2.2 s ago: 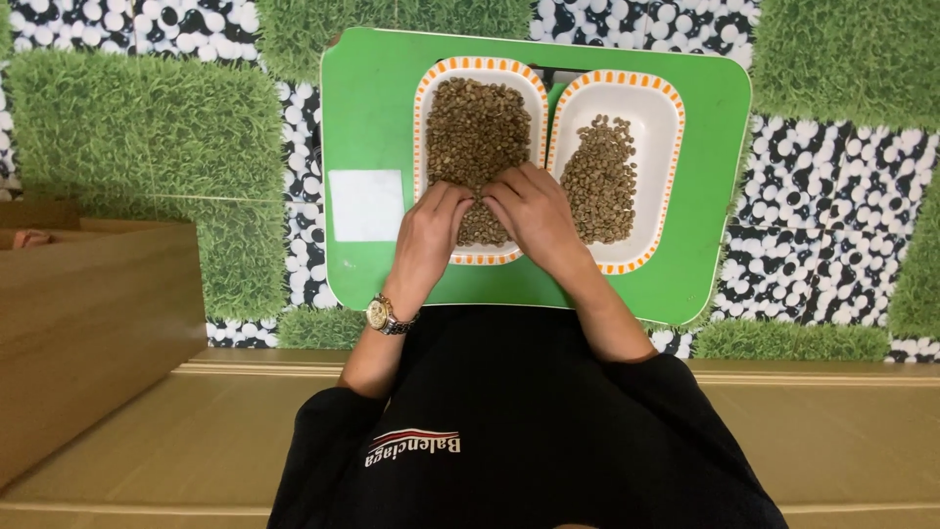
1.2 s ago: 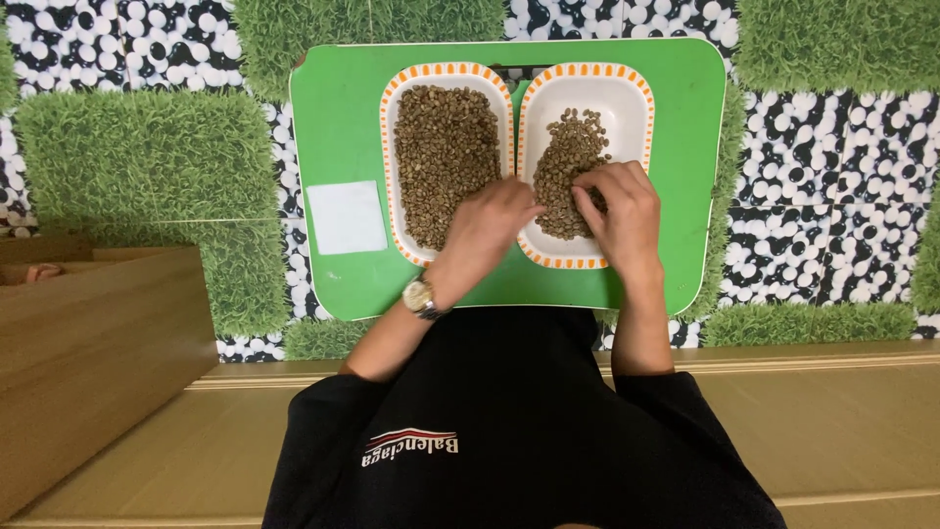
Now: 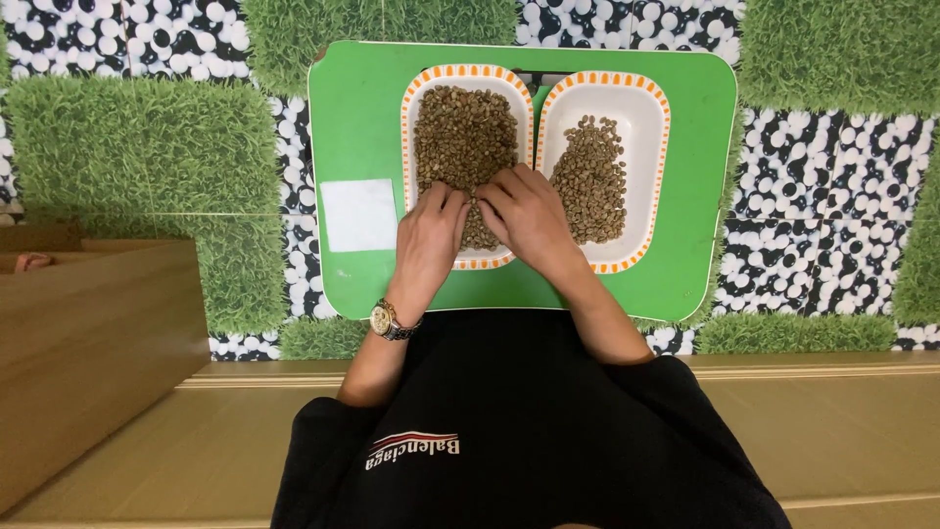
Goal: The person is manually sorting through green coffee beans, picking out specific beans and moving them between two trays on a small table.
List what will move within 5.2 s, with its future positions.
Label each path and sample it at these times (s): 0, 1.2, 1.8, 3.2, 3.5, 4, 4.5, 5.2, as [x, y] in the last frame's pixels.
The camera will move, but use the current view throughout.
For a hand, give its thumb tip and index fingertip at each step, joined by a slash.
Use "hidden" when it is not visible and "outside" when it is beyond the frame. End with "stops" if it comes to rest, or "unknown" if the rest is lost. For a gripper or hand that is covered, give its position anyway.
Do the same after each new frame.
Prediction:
green coffee bean: hidden hidden hidden hidden [490, 174] [489, 170] [550, 172] [582, 199]
green coffee bean: hidden hidden hidden hidden [453, 181] [453, 175] [486, 183] [585, 196]
left hand: [468, 202]/[464, 204] [575, 205]/[580, 205] [588, 203]/[594, 200] [458, 198]/[454, 198] [448, 184]/[444, 181] [449, 178]/[444, 174] [484, 189]/[482, 184] [585, 199]/[578, 201]
right hand: [480, 196]/[483, 197] [592, 201]/[594, 200] [604, 204]/[612, 201] [470, 196]/[475, 193] [488, 177]/[492, 174] [492, 174]/[494, 169] [553, 175]/[557, 171] [582, 201]/[586, 197]

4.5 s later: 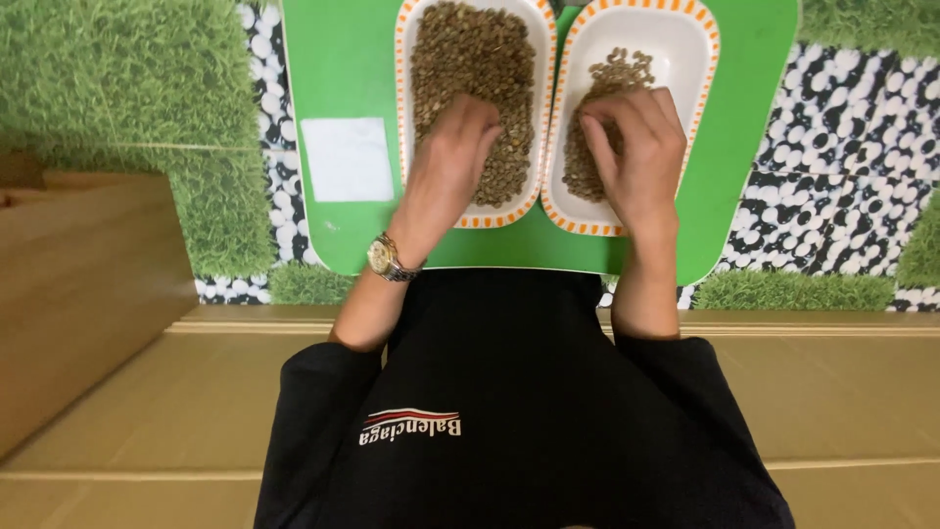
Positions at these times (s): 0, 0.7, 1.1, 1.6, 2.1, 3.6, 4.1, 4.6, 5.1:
green coffee bean: [580, 113] [613, 148] hidden hidden hidden hidden hidden hidden hidden
green coffee bean: [501, 123] [621, 146] hidden hidden hidden hidden hidden hidden hidden
left hand: [498, 131]/[496, 124] [621, 150]/[612, 152] [602, 150]/[612, 138] [489, 127]/[462, 104] [461, 112]/[462, 104] [611, 146]/[617, 139] [528, 159]/[505, 148] [479, 162]/[467, 152] [465, 122]/[465, 114]
right hand: [583, 117]/[588, 112] [612, 151]/[618, 146] [637, 148]/[641, 142] [527, 131]/[531, 101] [480, 103]/[485, 94] [645, 139]/[651, 137] [584, 147]/[594, 133] [493, 159]/[506, 139] [501, 117]/[501, 104]

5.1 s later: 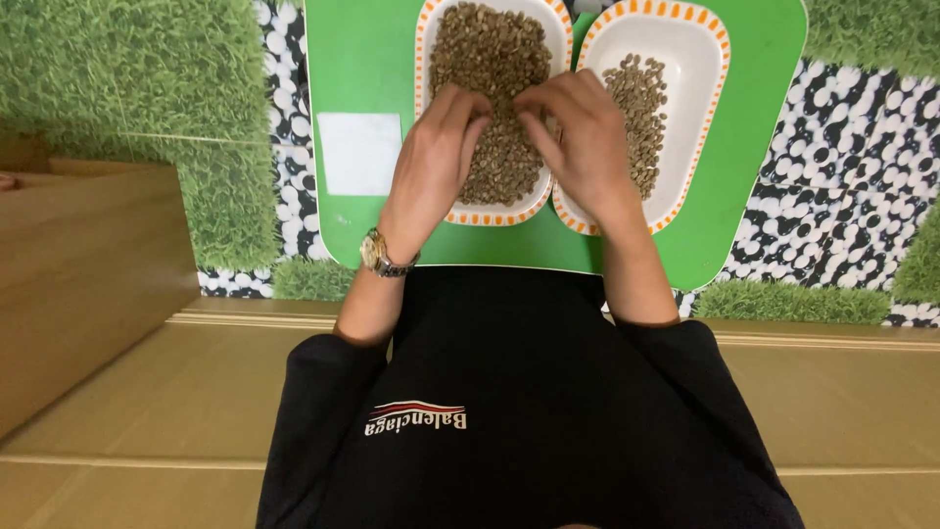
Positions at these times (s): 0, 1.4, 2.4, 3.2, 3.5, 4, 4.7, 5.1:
left hand: [483, 121]/[483, 113] [598, 170]/[623, 162] [484, 103]/[487, 97] [472, 103]/[470, 98] [463, 109]/[468, 97] [502, 114]/[509, 108] [622, 106]/[636, 88] [521, 97]/[522, 85]
right hand: [519, 117]/[520, 104] [648, 151]/[663, 146] [596, 143]/[602, 138] [502, 97]/[504, 82] [501, 91]/[503, 81] [599, 102]/[607, 95] [633, 175]/[656, 132] [641, 156]/[661, 119]

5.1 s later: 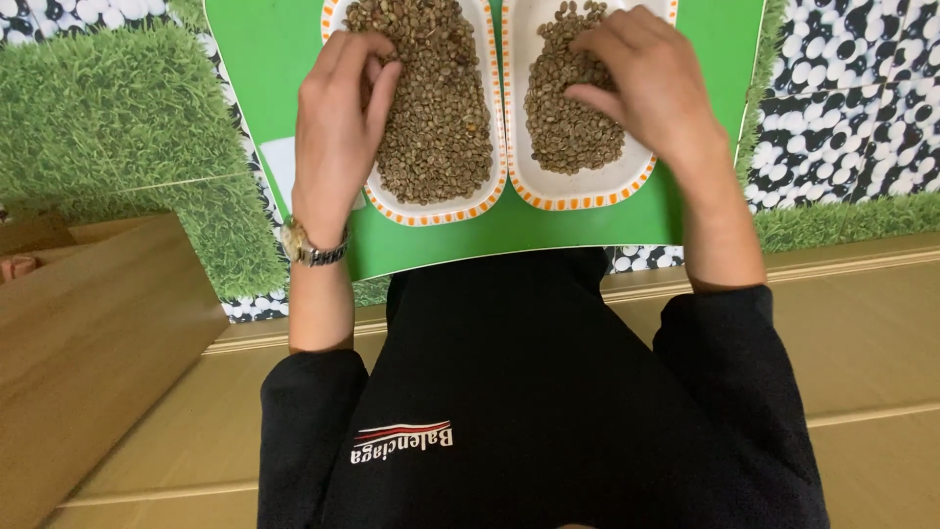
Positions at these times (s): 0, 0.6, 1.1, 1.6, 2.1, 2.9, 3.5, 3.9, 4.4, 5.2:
left hand: [400, 61]/[396, 48] [572, 72]/[579, 57] [563, 66]/[590, 32] [535, 131]/[548, 118] [355, 100]/[349, 89] [371, 83]/[361, 73] [423, 72]/[421, 74] [538, 22]/[537, 12] [360, 103]/[350, 89] [361, 83]/[356, 76]
right hand: [570, 93]/[578, 45] [601, 85]/[611, 62] [599, 71]/[612, 64] [585, 59]/[593, 45] unknown

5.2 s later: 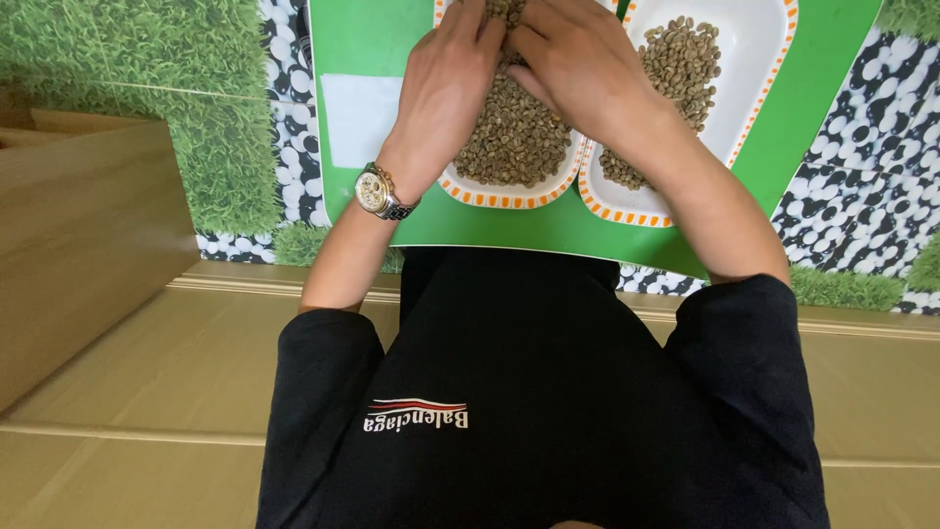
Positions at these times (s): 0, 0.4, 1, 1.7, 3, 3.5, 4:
left hand: [492, 48]/[491, 39] [486, 56]/[486, 48] [483, 65]/[482, 62] [623, 82]/[650, 58] [478, 15]/outside [480, 11]/[477, 3] [499, 29]/[503, 20]
right hand: [515, 74]/[521, 47] [517, 71]/[519, 49] [519, 70]/[522, 51] [717, 70]/[734, 70] [543, 41]/[547, 19] [496, 3]/outside [548, 33]/[560, 21]

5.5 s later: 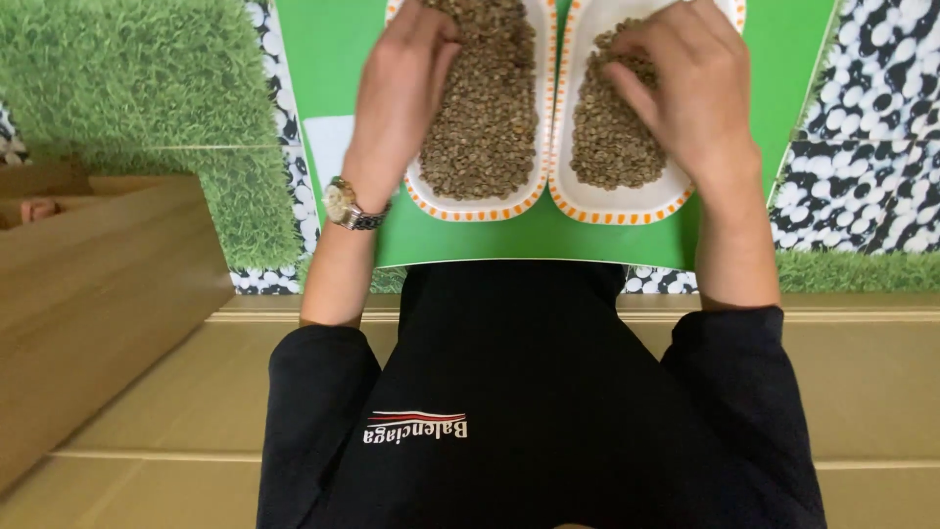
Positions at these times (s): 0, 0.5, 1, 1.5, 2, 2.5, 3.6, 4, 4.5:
green coffee bean: hidden hidden [410, 50] [402, 79] [545, 108] hidden hidden hidden hidden
left hand: [457, 47]/[454, 38] [427, 32]/outside [409, 55]/[408, 52] [400, 87]/[398, 79] [543, 112]/[545, 108] [571, 110]/[599, 86] [455, 36]/[456, 21] [446, 45]/[456, 20] [449, 58]/[448, 48]
right hand: [608, 67]/[625, 49] [471, 32]/[455, 9] [457, 22]/[456, 12] [458, 31]/[456, 19] [632, 46]/[636, 32] [674, 71]/[666, 52] [636, 87]/[640, 67] [625, 91]/[630, 68] [573, 101]/[578, 90]

